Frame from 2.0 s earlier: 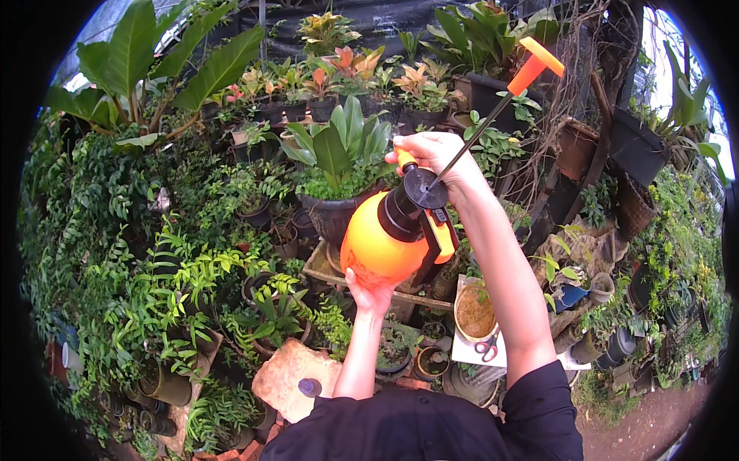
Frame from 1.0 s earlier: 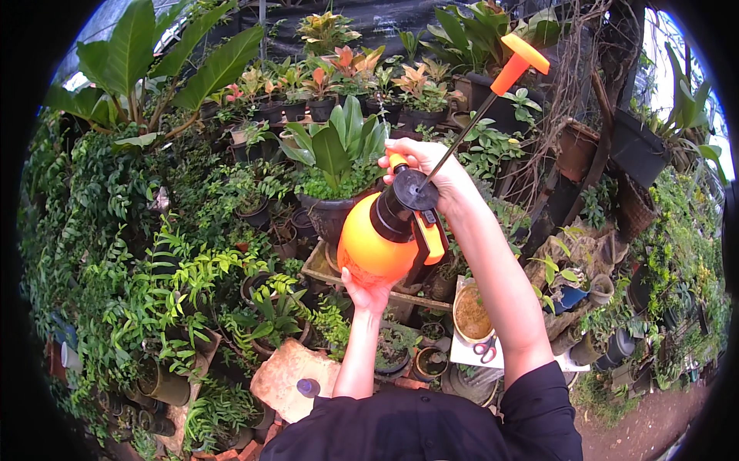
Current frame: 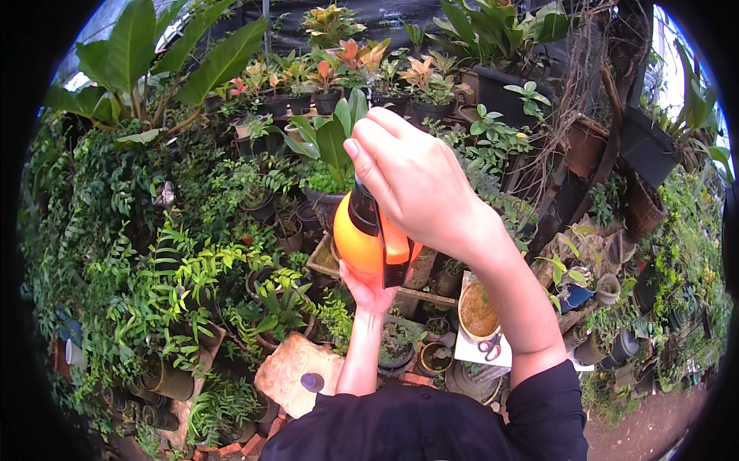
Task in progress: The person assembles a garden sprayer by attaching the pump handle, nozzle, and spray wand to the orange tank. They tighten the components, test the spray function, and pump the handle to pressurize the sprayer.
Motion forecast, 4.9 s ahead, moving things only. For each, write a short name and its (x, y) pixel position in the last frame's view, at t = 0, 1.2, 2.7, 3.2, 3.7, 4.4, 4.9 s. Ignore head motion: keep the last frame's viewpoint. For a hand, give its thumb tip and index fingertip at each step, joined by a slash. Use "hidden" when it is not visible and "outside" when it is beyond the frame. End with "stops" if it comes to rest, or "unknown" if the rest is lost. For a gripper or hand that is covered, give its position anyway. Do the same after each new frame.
orange pump sprayer with black top: (369, 230) (373, 227) (360, 224) (376, 225) (383, 232) (457, 278) (450, 308)
left hand: (335, 261)/(366, 229) (333, 261)/(361, 235) (326, 269)/(351, 238) (337, 269)/(365, 238) (339, 273)/(380, 243) (405, 277)/(410, 265) (440, 309)/(467, 314)
right hand: (356, 137)/(378, 138) (385, 85)/(403, 101) (407, 211)/(380, 225) (419, 190)/(402, 230) (434, 205)/(410, 251) (496, 269)/(475, 300) (466, 321)/(467, 322)

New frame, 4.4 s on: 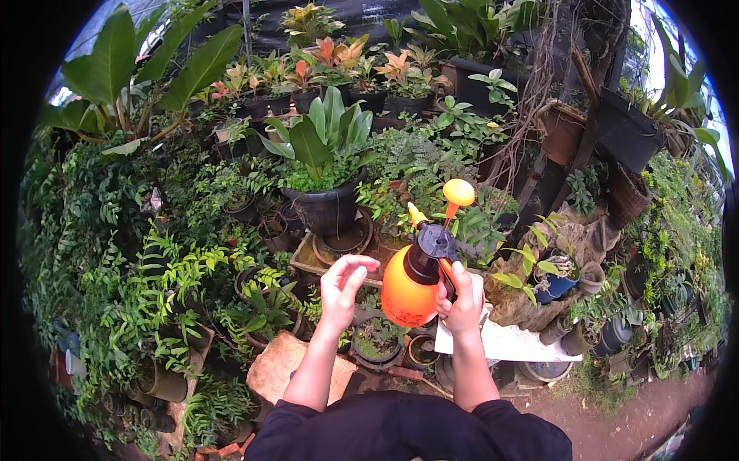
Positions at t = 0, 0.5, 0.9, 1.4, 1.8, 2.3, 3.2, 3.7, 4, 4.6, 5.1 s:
orange pump sprayer with black top: (418, 272) (418, 302) (413, 314) (393, 325) (395, 342) (403, 340) (394, 353) (399, 346) (397, 350) (396, 361) (397, 360)
left hand: (369, 272)/(376, 260) (409, 303)/(438, 307) (402, 306)/(417, 329) (377, 324)/(389, 345) (373, 326)/(388, 346) (373, 322)/(390, 346) (373, 337)/(387, 359) (376, 336)/(389, 359) (376, 342)/(387, 364) (380, 350)/(389, 372) (376, 347)/(389, 371)
right hand: (457, 261)/(439, 294) (433, 314)/(436, 316) (445, 246)/(453, 219) (362, 227)/(373, 235) (363, 287)/(374, 289) (361, 277)/(369, 276) (367, 291)/(377, 294) (366, 276)/(375, 278) (377, 264)/(386, 269) (392, 245)/(401, 252) (386, 250)/(393, 258)

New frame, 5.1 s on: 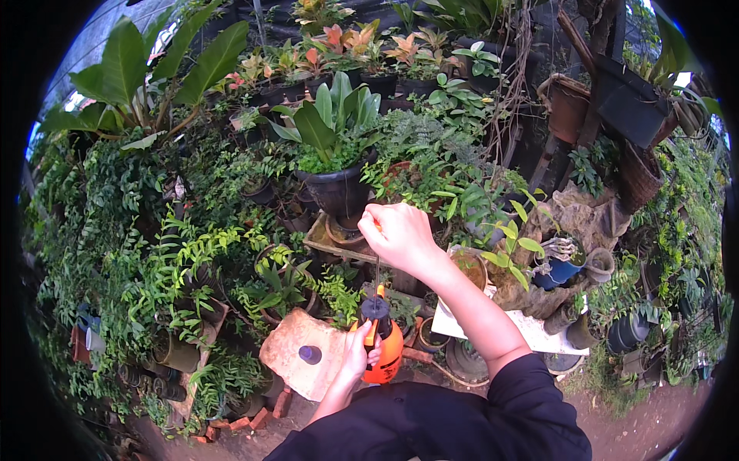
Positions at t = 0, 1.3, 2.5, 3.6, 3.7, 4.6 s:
orange pump sprayer with black top: (376, 333) (367, 264) (376, 275) (368, 255) (369, 255) (361, 257)
left hand: (363, 320)/(375, 345) (364, 275)/(379, 292) (382, 302)/(383, 307) (385, 286)/(378, 291) (385, 285)/(376, 289) (376, 285)/(371, 291)
right hand: (363, 223)/(373, 231) (390, 299)/(377, 291) (388, 270)/(385, 245) (362, 182)/(354, 188) (361, 181)/(351, 188) (348, 182)/(340, 191)

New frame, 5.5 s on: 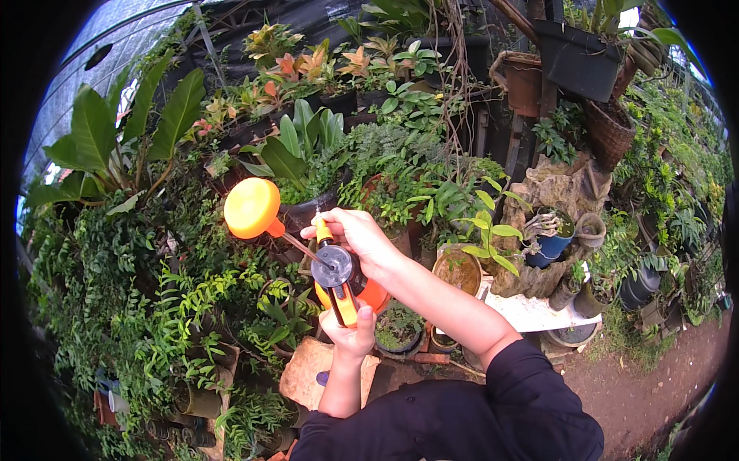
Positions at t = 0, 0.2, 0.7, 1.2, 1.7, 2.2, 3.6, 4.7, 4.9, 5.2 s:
orange pump sprayer with black top: (345, 284) (346, 283) (348, 283) (350, 284) (352, 283) (353, 284) (362, 283) (369, 278) stops
left hand: (365, 307)/(361, 314) (366, 306)/(361, 313) (368, 306)/(362, 315) (367, 306)/(363, 317) (369, 307)/(365, 318) (369, 306)/(366, 320) (374, 303)/(371, 319) (381, 297)/(377, 313) stops
right hand: (324, 214)/(313, 227) (324, 212)/(313, 226) (329, 212)/(315, 225) (325, 217)/(321, 230) (333, 213)/(323, 221) (333, 217)/(323, 223) (346, 216)/(337, 216) (351, 209)/(352, 216) (358, 211)/(351, 218) (354, 213)/(346, 219)

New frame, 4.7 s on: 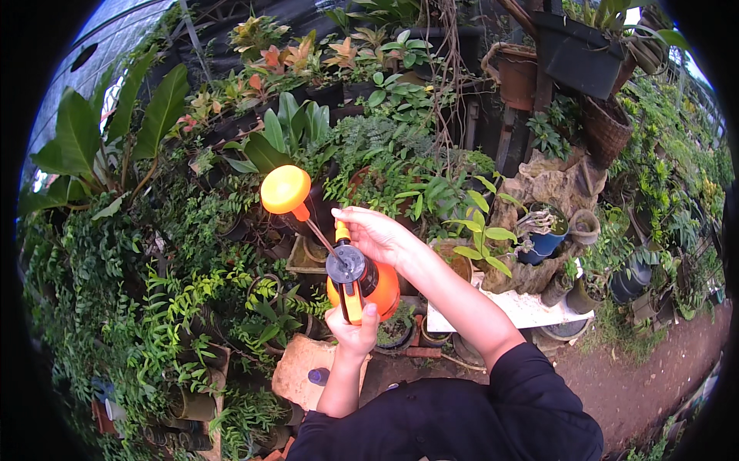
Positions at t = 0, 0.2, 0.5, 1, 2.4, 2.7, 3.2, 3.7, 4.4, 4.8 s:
orange pump sprayer with black top: (357, 281) (357, 281) (355, 283) (356, 285) (353, 286) (352, 287) (346, 290) (345, 285) (370, 279) (378, 287)
left hand: (370, 302)/(366, 317) (368, 304)/(364, 319) (369, 306)/(365, 323) (367, 308)/(364, 323) (364, 309)/(360, 325) (364, 310)/(360, 326) (357, 313)/(357, 328) (353, 307)/(356, 323) (368, 287)/(384, 292) (401, 288)/(394, 297)
right hand: (337, 209)/(338, 216) (344, 211)/(337, 218) (339, 214)/(331, 220) (338, 213)/(327, 223) (338, 215)/(327, 225) (332, 219)/(324, 226) (335, 220)/(324, 229) (368, 260)/(360, 259) (379, 292)/(375, 285) (403, 273)/(386, 279)

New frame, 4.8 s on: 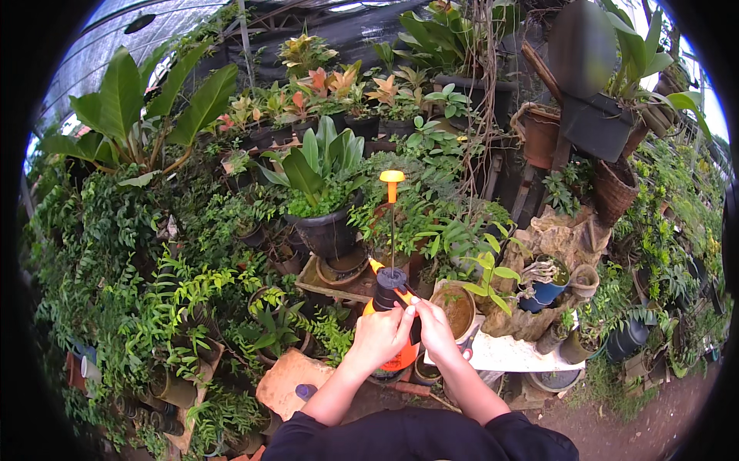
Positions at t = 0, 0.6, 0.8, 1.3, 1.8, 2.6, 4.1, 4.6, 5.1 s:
orange pump sprayer with black top: (390, 309) (391, 333) (397, 325) (415, 310) (412, 284) (403, 274) (352, 229) (371, 229) (378, 232)
left hand: (411, 311)/(403, 320) (428, 198)/(407, 211) (453, 225)/(434, 237) (454, 220)/(433, 230) (470, 115)/(452, 128) (454, 71)/(430, 73) (313, 277)/(346, 242) unknown
right hand: (414, 299)/(398, 304) (401, 320)/(400, 313) (412, 315)/(412, 309) (430, 296)/(430, 291) (442, 238)/(446, 252) (434, 217)/(444, 233) (330, 26)/(341, 3) (360, 28)/(375, 44) (379, 68)/(391, 74)

